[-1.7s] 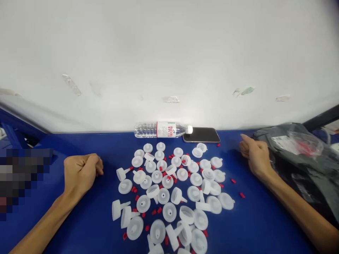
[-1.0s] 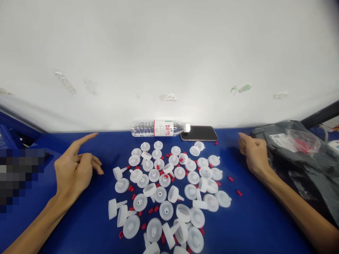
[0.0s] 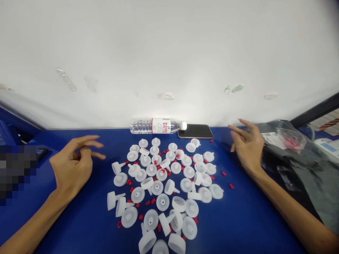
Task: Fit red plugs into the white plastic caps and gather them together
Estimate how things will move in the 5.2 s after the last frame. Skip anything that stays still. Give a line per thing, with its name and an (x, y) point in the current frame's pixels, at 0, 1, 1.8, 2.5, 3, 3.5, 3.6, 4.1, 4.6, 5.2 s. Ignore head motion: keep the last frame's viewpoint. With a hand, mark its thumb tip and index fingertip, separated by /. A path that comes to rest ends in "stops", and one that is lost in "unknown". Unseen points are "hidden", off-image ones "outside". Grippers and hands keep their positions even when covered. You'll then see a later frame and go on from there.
left hand: (89, 150)/(99, 138) (87, 161)/(95, 150) (89, 164)/(98, 161) (93, 161)/(100, 162) (117, 152)/(116, 143) (106, 164)/(92, 152) (110, 171)/(98, 160) (110, 177)/(96, 170) (103, 171)/(101, 170) (110, 164)/(110, 157)
right hand: (232, 133)/(238, 121) (234, 146)/(234, 144) (232, 152)/(221, 149) (232, 152)/(223, 151) (226, 153)/(221, 156) unknown

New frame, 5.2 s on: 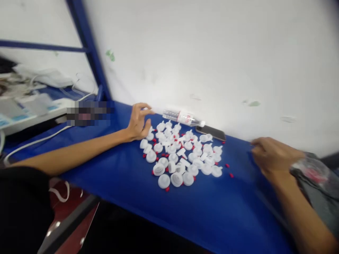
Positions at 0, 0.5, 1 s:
right hand: (259, 145)/(251, 145) (251, 144)/(243, 145) (246, 142)/(237, 140)

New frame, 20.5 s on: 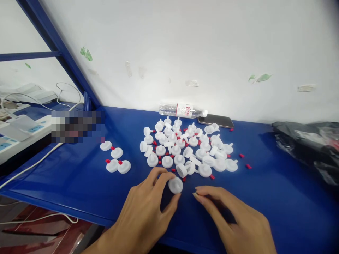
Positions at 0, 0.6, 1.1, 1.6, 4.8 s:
white plastic cap: (176, 185) (178, 200) (165, 198) (126, 173) (100, 163)
small red plug: hidden hidden hidden (124, 169) (94, 158)
white plastic cap: (181, 170) (181, 170) (181, 170) (181, 170) (170, 202)
small red plug: (173, 170) (173, 170) (173, 170) (173, 170) (165, 194)
left hand: (173, 189)/(177, 180) (178, 208)/(184, 194) (163, 202)/(168, 190) (129, 176)/(127, 166) (165, 193)/(167, 193)
right hand: (204, 196)/(199, 195) (192, 204)/(185, 201) (171, 206)/(165, 205) (186, 173)/(188, 165) unknown

